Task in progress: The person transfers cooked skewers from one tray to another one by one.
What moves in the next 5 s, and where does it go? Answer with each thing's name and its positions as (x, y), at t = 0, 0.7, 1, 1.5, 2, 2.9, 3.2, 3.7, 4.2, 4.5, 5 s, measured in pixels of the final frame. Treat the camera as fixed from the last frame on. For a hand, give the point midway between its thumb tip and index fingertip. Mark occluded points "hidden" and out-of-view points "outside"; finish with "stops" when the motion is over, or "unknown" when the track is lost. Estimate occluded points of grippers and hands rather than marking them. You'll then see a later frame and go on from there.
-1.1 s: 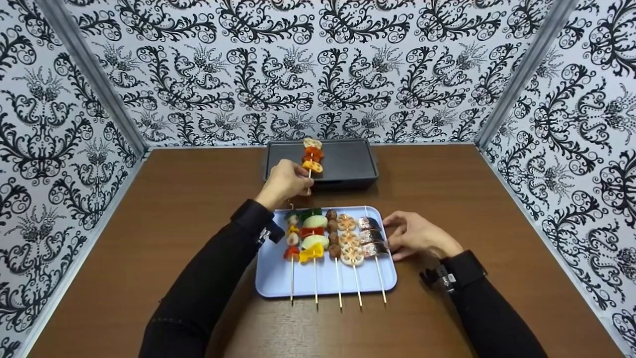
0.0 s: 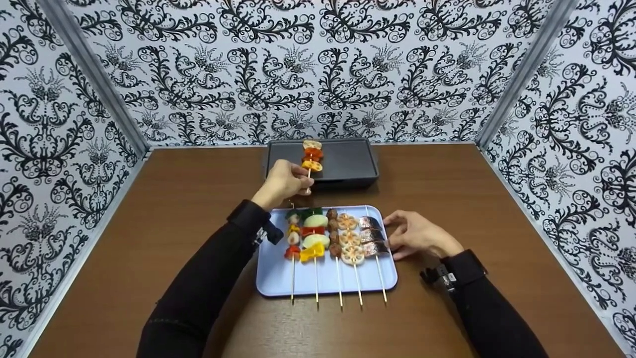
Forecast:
lotus root and mixed vegetable skewer: (312, 163) (308, 161) (305, 165) (300, 170) (301, 174) (296, 183) (294, 186) (290, 192) (286, 198) (283, 202) (281, 215)
left hand: (312, 181) (308, 182) (303, 186) (299, 192) (299, 196) (295, 207) (293, 210) (289, 217) (285, 223) (282, 229) (279, 243)

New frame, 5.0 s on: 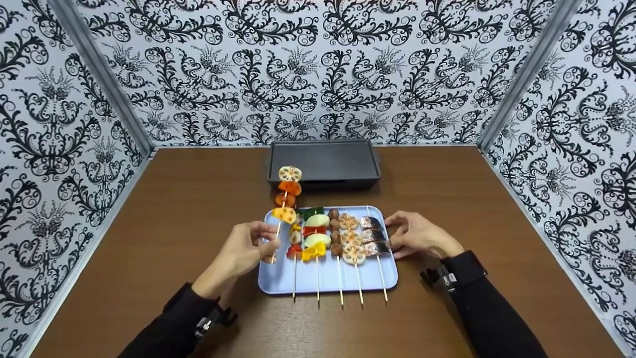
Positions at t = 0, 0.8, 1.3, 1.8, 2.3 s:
lotus root and mixed vegetable skewer: (283, 214) (278, 234) (275, 245) (274, 250) (273, 254)
left hand: (281, 241) (276, 261) (273, 271) (273, 277) (272, 284)

